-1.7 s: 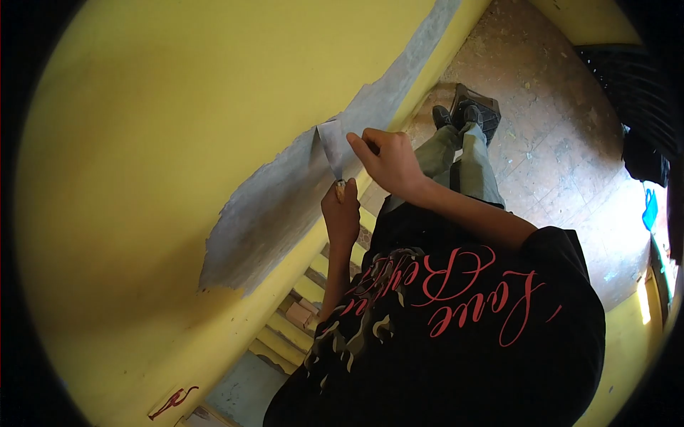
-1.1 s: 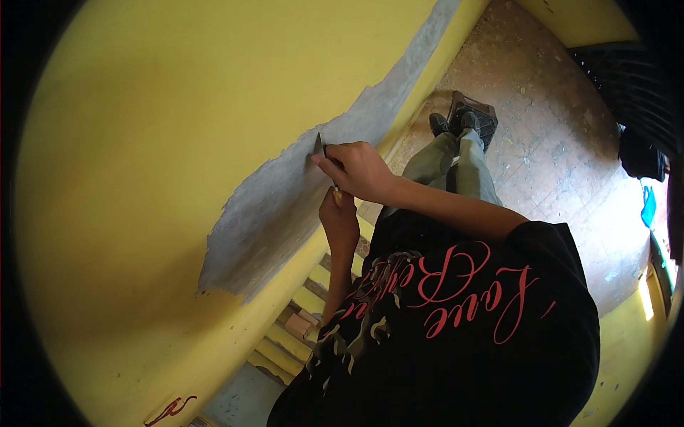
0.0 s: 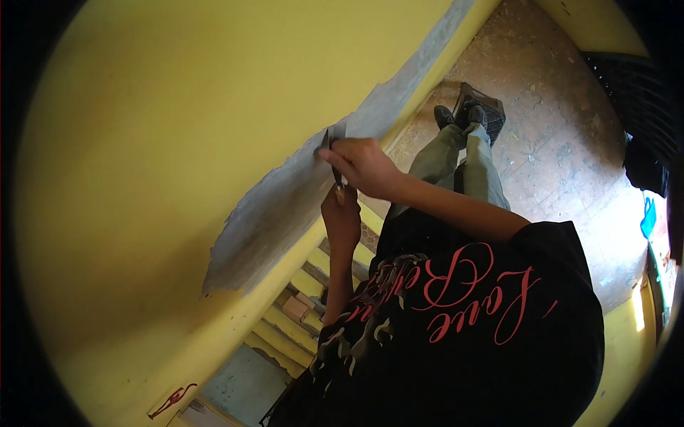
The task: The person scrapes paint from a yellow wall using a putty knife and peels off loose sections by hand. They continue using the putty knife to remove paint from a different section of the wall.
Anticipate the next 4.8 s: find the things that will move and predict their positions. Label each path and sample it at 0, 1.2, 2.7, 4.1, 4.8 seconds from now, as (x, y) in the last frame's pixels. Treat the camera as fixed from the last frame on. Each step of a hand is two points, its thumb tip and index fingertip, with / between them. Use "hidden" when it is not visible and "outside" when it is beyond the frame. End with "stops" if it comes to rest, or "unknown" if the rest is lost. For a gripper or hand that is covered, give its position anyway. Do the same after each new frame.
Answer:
putty knife with wooden handle: (337, 173) (346, 164) (352, 151) (341, 186) (343, 168)
left hand: (351, 184)/(355, 198) (360, 178)/(360, 187) (362, 170)/(358, 174) (354, 188)/(354, 196) (358, 181)/(358, 194)
right hand: (323, 153)/(345, 162) (328, 142)/(347, 152) (341, 134)/(354, 144) (329, 146)/(339, 159) (340, 129)/(347, 151)

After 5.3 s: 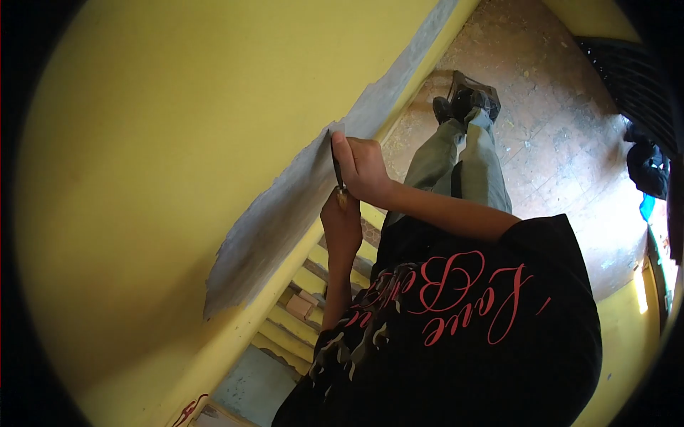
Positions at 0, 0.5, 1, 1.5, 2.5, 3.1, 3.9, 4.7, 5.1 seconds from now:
putty knife with wooden handle: (338, 174) (343, 168) (342, 172) (342, 167) (347, 157) (347, 168) (342, 164) (344, 177) (342, 167)
left hand: (355, 186)/(354, 197) (358, 183)/(359, 193) (357, 181)/(358, 194) (357, 176)/(359, 186) (359, 175)/(361, 186) (363, 179)/(365, 186) (356, 173)/(359, 184) (361, 184)/(363, 196) (360, 177)/(360, 191)
right hand: (337, 130)/(344, 152) (341, 129)/(345, 152) (343, 125)/(344, 145) (343, 128)/(347, 150) (350, 119)/(351, 140) (348, 128)/(353, 148) (341, 124)/(347, 142) (335, 148)/(350, 160) (340, 124)/(345, 147)

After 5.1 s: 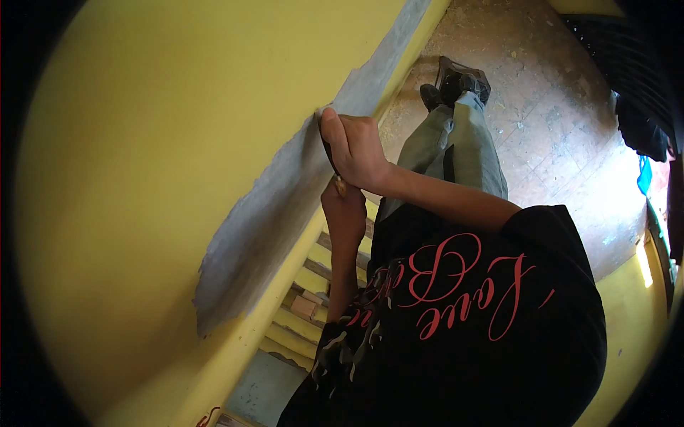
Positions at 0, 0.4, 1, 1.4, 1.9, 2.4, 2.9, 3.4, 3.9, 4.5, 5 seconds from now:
putty knife with wooden handle: (331, 162) (333, 144) (329, 171) (331, 146) (335, 162) (323, 144) (340, 143) (340, 150) (330, 153) stops
right hand: (324, 116)/(332, 140) (334, 93)/(332, 114) (324, 119)/(326, 134) (336, 96)/(333, 126) (331, 111)/(334, 137) (337, 94)/(334, 123) (344, 93)/(342, 119) (339, 101)/(339, 121) (335, 104)/(334, 128) stops

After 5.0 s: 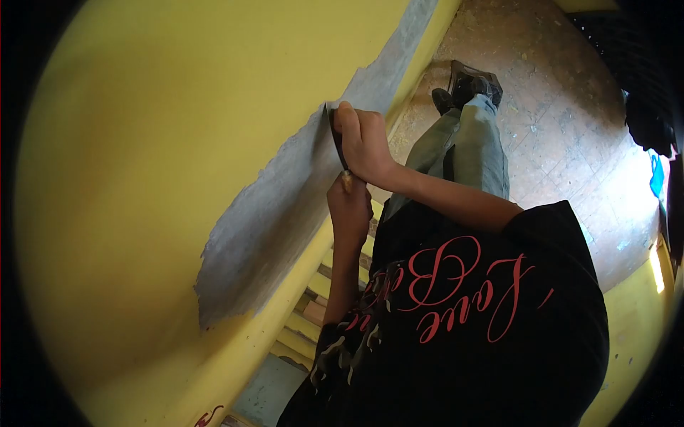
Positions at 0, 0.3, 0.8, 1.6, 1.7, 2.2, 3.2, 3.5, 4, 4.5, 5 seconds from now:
putty knife with wooden handle: (341, 154) (347, 125) (334, 156) (339, 160) (343, 148) (345, 143) (347, 162) (396, 128) (485, 129) (474, 97) (369, 173)
left hand: (358, 168)/(360, 187) (360, 147)/(361, 169) (349, 169)/(350, 184) (358, 168)/(363, 188) (362, 161)/(366, 180) (363, 160)/(362, 179) (366, 179)/(365, 194) (400, 154)/(399, 153) (463, 153)/(458, 132) (395, 169)/(390, 154) (347, 228)/(343, 215)
right hand: (342, 105)/(343, 128) (354, 81)/(348, 108) (338, 110)/(340, 127) (340, 116)/(344, 129) (343, 107)/(348, 120) (344, 109)/(348, 119) (343, 123)/(354, 140) (399, 132)/(402, 141) (490, 102)/(479, 114) (466, 108)/(471, 86) (381, 200)/(369, 158)

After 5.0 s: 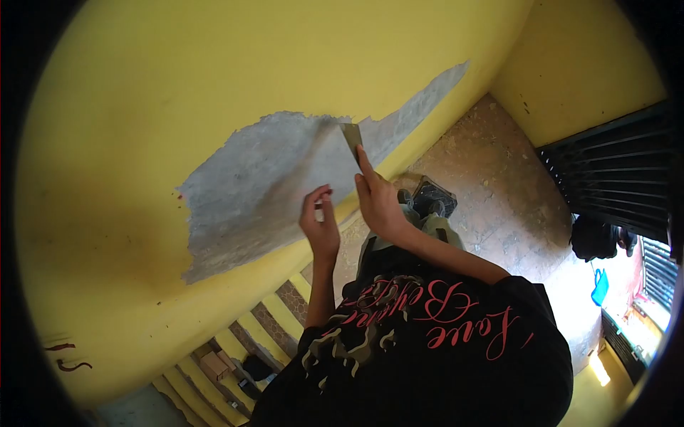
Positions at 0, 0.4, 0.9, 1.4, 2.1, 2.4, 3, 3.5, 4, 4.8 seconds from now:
putty knife with wooden handle: (359, 157) (310, 156) (294, 156) (298, 154) (272, 169) (268, 163) (288, 154) (310, 148) (311, 147) (304, 157)
left hand: (324, 197)/(325, 188) (170, 214)/(143, 207) (174, 212)/(135, 204) (173, 214)/(134, 208) (173, 212)/(135, 205) (174, 209)/(137, 202) (172, 211)/(135, 205) (173, 209)/(135, 204) (175, 207)/(136, 203) (269, 102)/(282, 53)
right hand: (359, 179)/(363, 148) (307, 180)/(319, 141) (286, 176)/(312, 139) (289, 172)/(314, 139) (269, 202)/(285, 154) (252, 200)/(271, 153) (284, 177)/(298, 144) (303, 159)/(318, 135) (301, 165)/(317, 140) (310, 168)/(322, 142)

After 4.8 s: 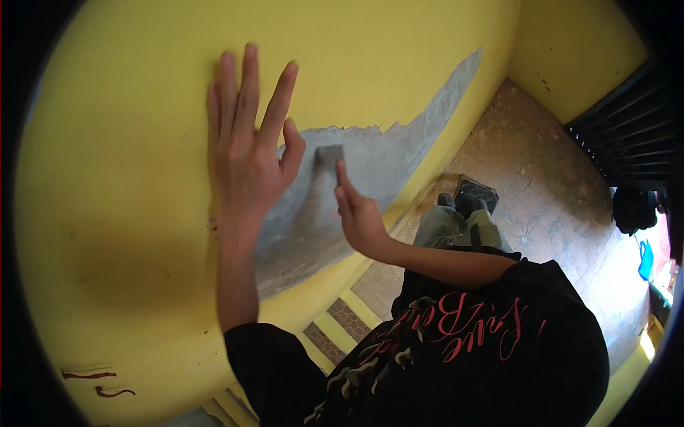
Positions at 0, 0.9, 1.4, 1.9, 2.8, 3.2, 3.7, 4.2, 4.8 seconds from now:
putty knife with wooden handle: (336, 174) (352, 158) (389, 177) (394, 165) (340, 163) (338, 162) (349, 158) (340, 166) (341, 163)
left hand: (287, 122)/(288, 71) (315, 182)/(349, 155) (322, 184)/(347, 162) (317, 182)/(345, 162) (316, 172)/(344, 154) (307, 183)/(341, 162) (295, 177)/(330, 158) stops
right hand: (343, 184)/(351, 155) (352, 171)/(360, 145) (382, 193)/(387, 170) (390, 207)/(401, 160) (333, 213)/(354, 152) (329, 215)/(350, 154) (337, 210)/(365, 151) (336, 211)/(354, 155) (334, 212)/(357, 149)

